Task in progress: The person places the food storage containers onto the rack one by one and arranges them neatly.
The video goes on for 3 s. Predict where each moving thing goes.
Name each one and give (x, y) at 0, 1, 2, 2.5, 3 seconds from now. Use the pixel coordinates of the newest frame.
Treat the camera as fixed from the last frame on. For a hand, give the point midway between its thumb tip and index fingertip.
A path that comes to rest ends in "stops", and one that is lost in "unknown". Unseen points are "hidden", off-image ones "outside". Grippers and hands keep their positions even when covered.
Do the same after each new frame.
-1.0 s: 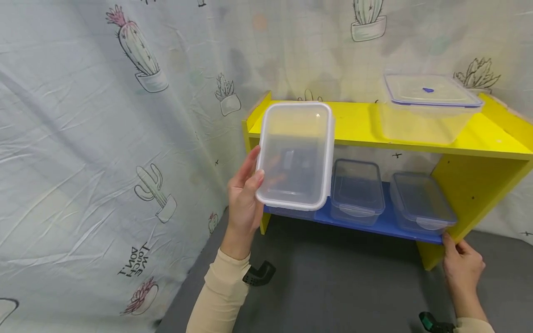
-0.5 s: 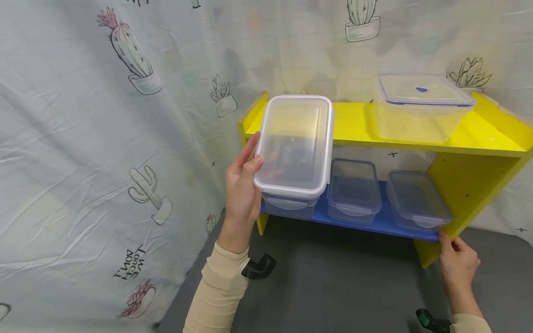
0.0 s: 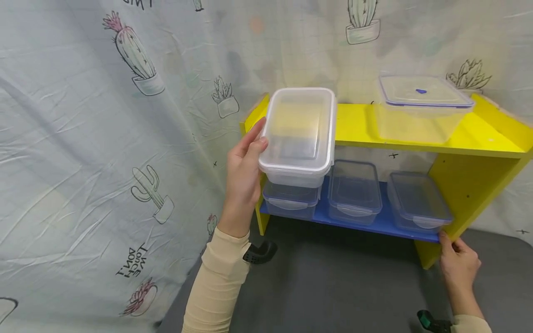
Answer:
clear food container with white-rimmed lid: (298, 137) (309, 119) (314, 112) (316, 111) (316, 106)
left hand: (262, 127) (276, 100) (280, 85) (323, 112) (323, 111)

